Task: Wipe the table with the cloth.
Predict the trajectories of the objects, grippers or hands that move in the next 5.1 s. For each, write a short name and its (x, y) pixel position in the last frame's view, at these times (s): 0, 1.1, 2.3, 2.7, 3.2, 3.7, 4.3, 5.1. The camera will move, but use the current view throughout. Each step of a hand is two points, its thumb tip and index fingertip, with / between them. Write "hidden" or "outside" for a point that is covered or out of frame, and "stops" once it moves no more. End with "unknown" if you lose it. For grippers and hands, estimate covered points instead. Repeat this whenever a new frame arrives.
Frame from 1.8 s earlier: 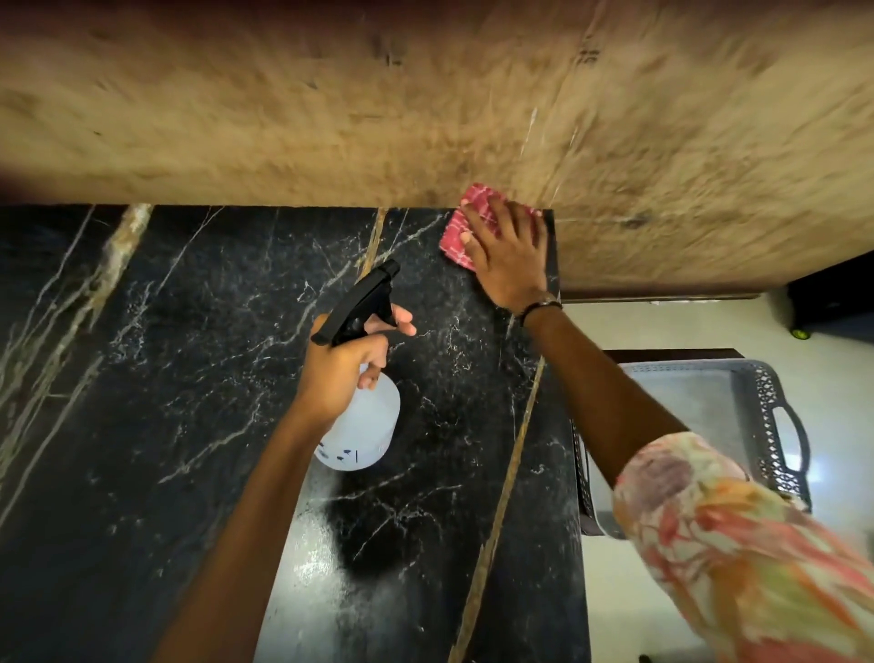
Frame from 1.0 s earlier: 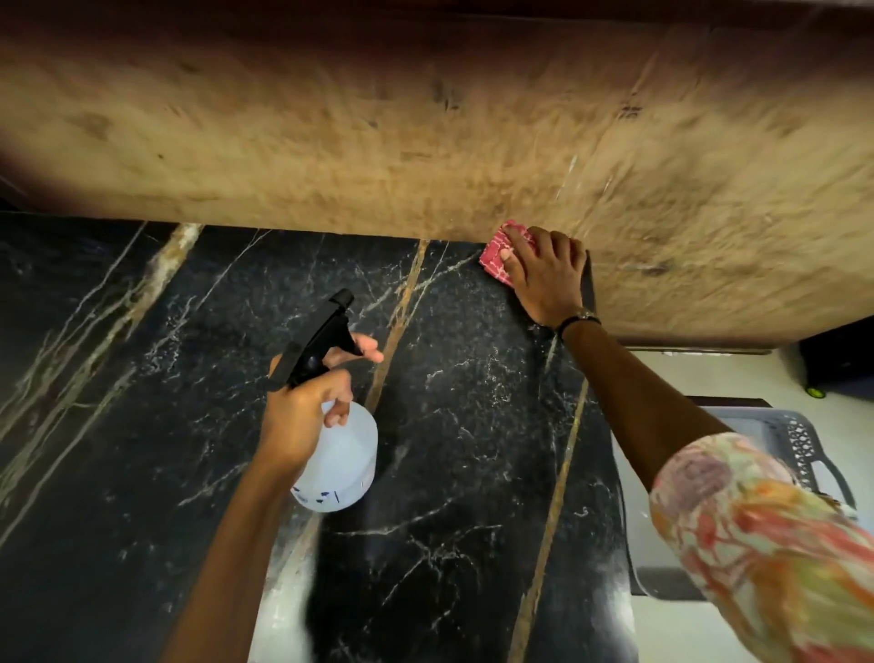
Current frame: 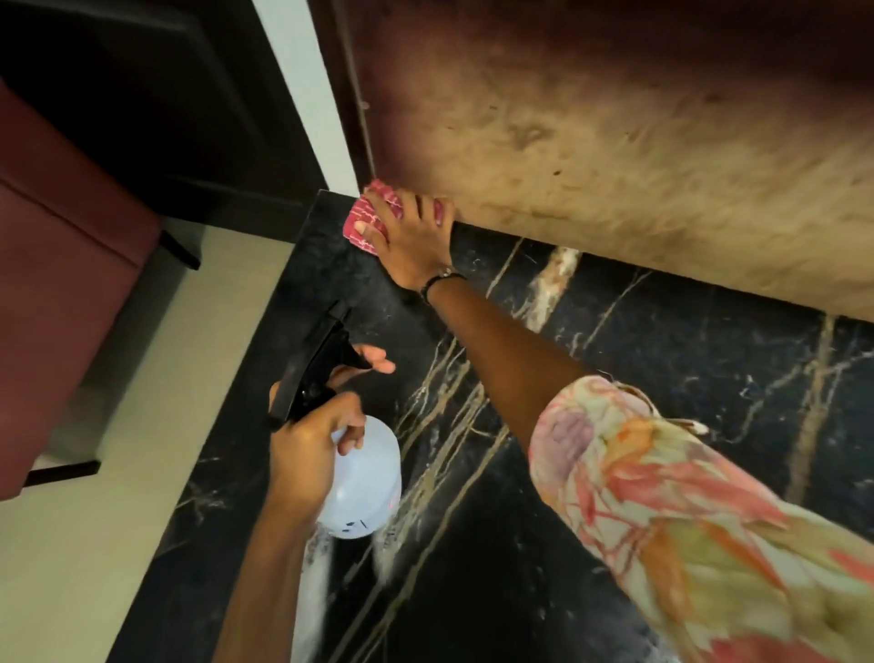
red checkered cloth: (382, 219) (724, 322) outside outside outside outside outside outside
white spray bottle with black trigger: (347, 440) (676, 599) outside outside outside outside outside outside
left hand: (363, 408)/(388, 385) (705, 565)/(706, 526) outside outside outside outside outside outside
right hand: (367, 227)/(375, 193) (708, 341)/(706, 306) outside outside outside outside outside outside

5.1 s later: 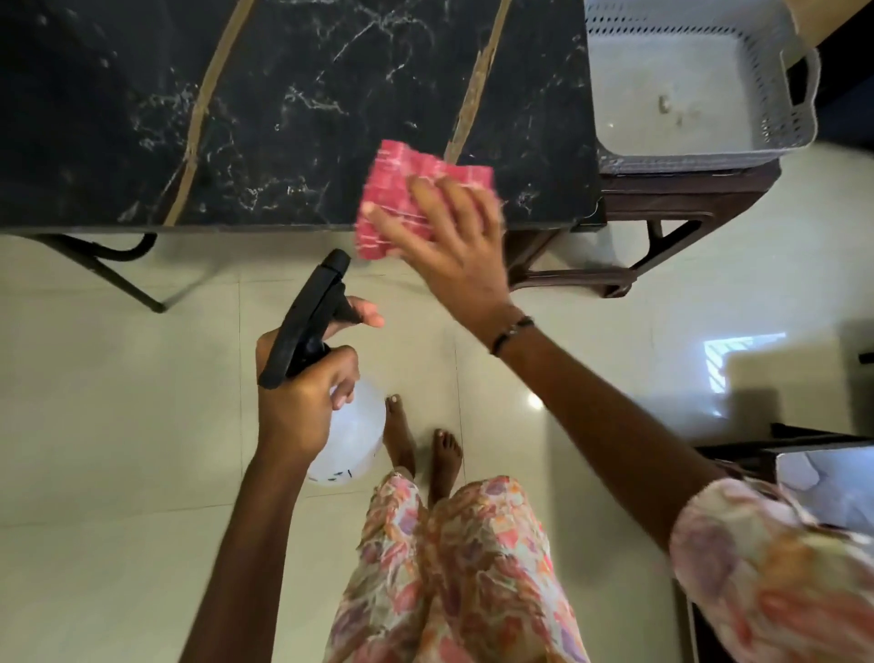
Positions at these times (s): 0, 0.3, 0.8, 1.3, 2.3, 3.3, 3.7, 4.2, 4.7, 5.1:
red checkered cloth: (421, 200) (453, 200) (254, 201) (213, 205) outside outside outside outside outside outside
white spray bottle with black trigger: (332, 394) (308, 445) (175, 440) outside outside outside outside outside outside outside
left hand: (356, 367)/(374, 345) (321, 416)/(341, 396) (194, 411)/(198, 387) outside outside outside outside outside outside outside
right hand: (412, 234)/(385, 195) (460, 236)/(418, 204) (281, 224)/(207, 216) (231, 233)/(168, 217) outside outside outside outside outside outside

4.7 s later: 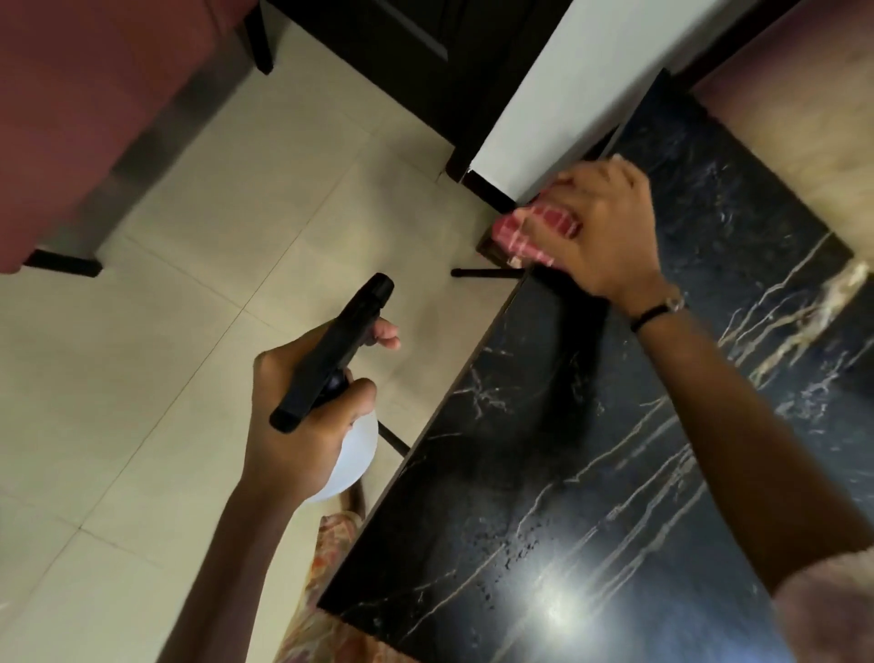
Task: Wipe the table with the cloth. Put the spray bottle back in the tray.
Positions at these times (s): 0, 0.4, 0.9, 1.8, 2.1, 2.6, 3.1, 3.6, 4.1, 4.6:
red checkered cloth: (538, 230) (549, 218) (647, 105) (681, 259) (485, 459) (748, 528) (649, 594) (521, 536) (496, 573) (499, 553)
white spray bottle with black trigger: (335, 413) (375, 354) (366, 405) (445, 574) outside outside outside outside outside outside
left hand: (366, 382)/(399, 355) (390, 340)/(430, 335) (389, 384)/(427, 361) (485, 538)/(513, 503) (476, 625)/outside outside outside outside/(629, 652) (506, 656)/(517, 586) outside
right hand: (520, 212)/(542, 207) (541, 198)/(556, 188) (658, 102)/(679, 83) (684, 279)/(714, 260) (487, 531)/(501, 469) (777, 591)/(790, 553) outside/(694, 622) (538, 631)/(552, 569) outside/(563, 601) outside/(580, 638)

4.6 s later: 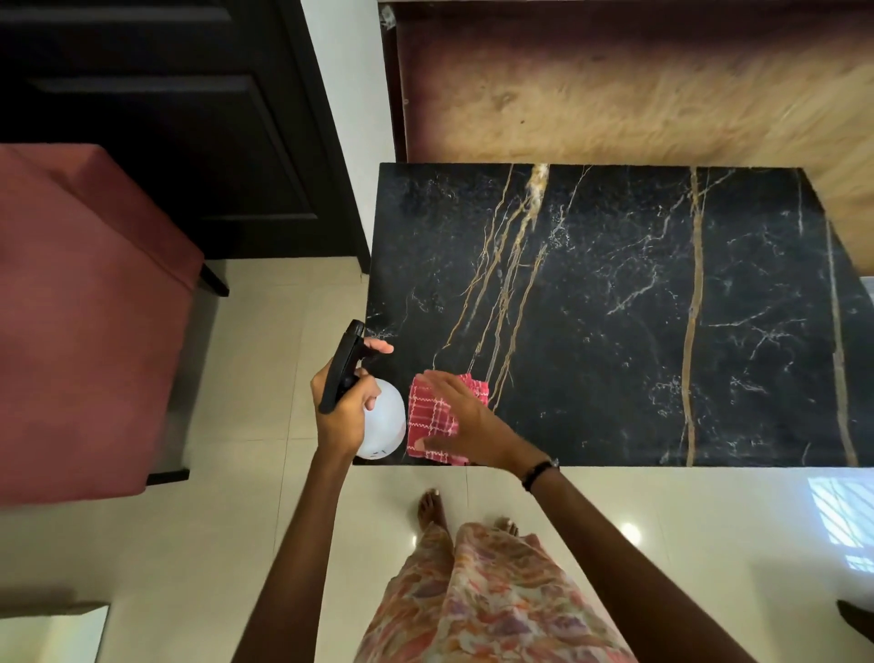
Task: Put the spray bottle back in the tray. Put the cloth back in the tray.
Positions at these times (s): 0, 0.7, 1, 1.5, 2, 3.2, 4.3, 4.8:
white spray bottle with black trigger: (370, 402) (686, 407) outside outside outside outside stops
left hand: (370, 376)/(386, 349) (735, 379)/(759, 366) outside outside outside outside/(868, 324) (821, 374)/(828, 367) (572, 489)/(566, 476)
right hand: (419, 444)/(422, 372) (639, 466)/(674, 376) outside outside outside outside (849, 350)/(837, 338) (621, 428)/(604, 425)

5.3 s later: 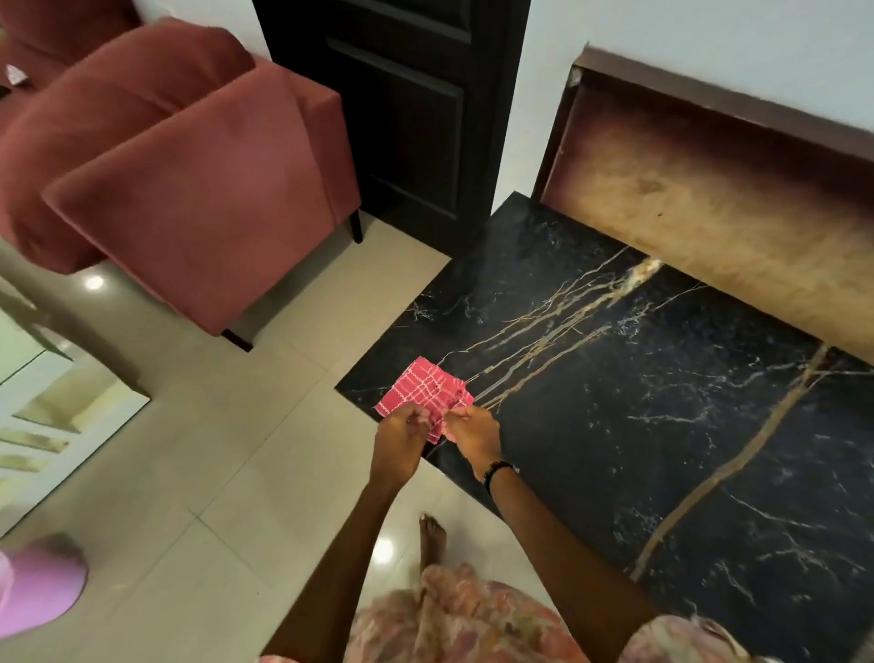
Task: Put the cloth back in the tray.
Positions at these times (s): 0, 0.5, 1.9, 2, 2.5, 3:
red checkered cloth: (425, 396) (427, 399) (757, 568) (844, 612) outside outside
left hand: (429, 418)/(428, 416) (407, 387)/(402, 377) (781, 569)/(764, 548) (870, 616)/(841, 584) outside outside
right hand: (445, 416)/(441, 423) (442, 395)/(450, 404) (800, 590)/(788, 573) outside outside outside

